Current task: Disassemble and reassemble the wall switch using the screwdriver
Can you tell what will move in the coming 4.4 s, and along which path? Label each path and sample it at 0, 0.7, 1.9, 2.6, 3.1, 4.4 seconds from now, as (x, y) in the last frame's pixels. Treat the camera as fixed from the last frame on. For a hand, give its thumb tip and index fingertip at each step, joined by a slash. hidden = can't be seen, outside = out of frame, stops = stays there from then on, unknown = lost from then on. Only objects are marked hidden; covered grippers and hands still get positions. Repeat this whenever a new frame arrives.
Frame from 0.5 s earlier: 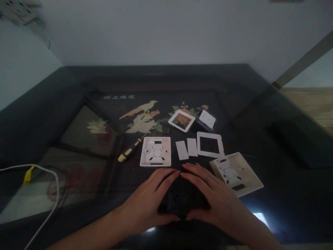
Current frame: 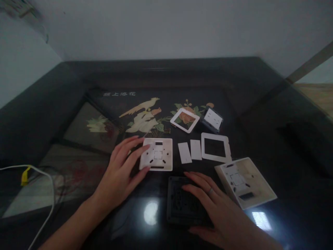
black switch module: (188, 201) (196, 210) (222, 168) (206, 174) (211, 165) (176, 180)
white square mounting box: (157, 154) (159, 163) (168, 176) (167, 177) (167, 177) (167, 182)
left hand: (146, 165)/(151, 150) (152, 182)/(152, 146) (151, 170)/(154, 156) (150, 172)/(152, 160) (151, 176)/(154, 163) (148, 178)/(153, 157)
right hand: (196, 227)/(181, 190) (204, 235)/(196, 196) (218, 187)/(233, 158) (206, 191)/(216, 158) (206, 187)/(224, 147) (180, 197)/(175, 167)

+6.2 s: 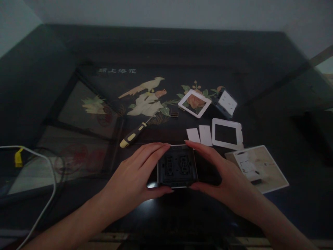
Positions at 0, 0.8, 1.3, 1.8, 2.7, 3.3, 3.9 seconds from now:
black switch module: (177, 166) (177, 168) (177, 168) (177, 168) (174, 174) stops
small metal screw: (175, 116) (175, 116) (175, 116) (175, 116) (174, 117) (173, 133) (172, 172)
left hand: (166, 183)/(169, 149) (164, 187)/(170, 147) (164, 183)/(171, 149) (164, 182)/(171, 148) (163, 161)/(171, 149) (156, 153)/(163, 151) (167, 167)/(166, 173)
right hand: (192, 182)/(188, 143) (193, 185)/(186, 148) (193, 184)/(185, 149) (193, 183)/(184, 151) (176, 117)/(177, 112) (176, 132)/(175, 132) (173, 178)/(174, 171)

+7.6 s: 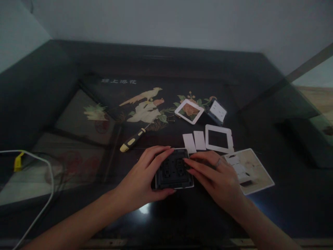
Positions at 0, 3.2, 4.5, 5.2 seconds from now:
yellow and black screwdriver: (135, 138) hidden (224, 161) (223, 162)
small metal screw: (184, 161) (189, 169) stops
left hand: (170, 186)/(174, 151) (173, 189)/(177, 155) stops

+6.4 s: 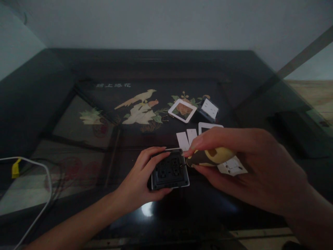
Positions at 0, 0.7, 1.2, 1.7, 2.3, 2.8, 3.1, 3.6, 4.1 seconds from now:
yellow and black screwdriver: (207, 156) (209, 157) (206, 161) (206, 157) (206, 155) (207, 155) (207, 156) (207, 156) (211, 166)
right hand: (199, 164)/(179, 147) (192, 162)/(189, 152) (200, 166)/(177, 143) (202, 159)/(179, 142) (199, 157)/(179, 139) (199, 159)/(179, 139) (199, 160)/(178, 142) (203, 165)/(178, 136) (199, 168)/(178, 153)

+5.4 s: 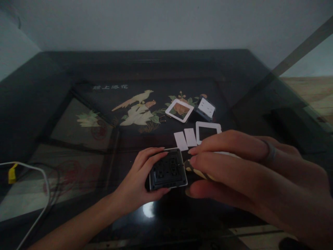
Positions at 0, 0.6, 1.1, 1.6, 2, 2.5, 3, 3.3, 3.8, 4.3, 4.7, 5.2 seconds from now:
yellow and black screwdriver: hidden (207, 167) (203, 170) (205, 170) (209, 171) (205, 172) (203, 167) (205, 161) (200, 157) (204, 167) (204, 169) (201, 163)

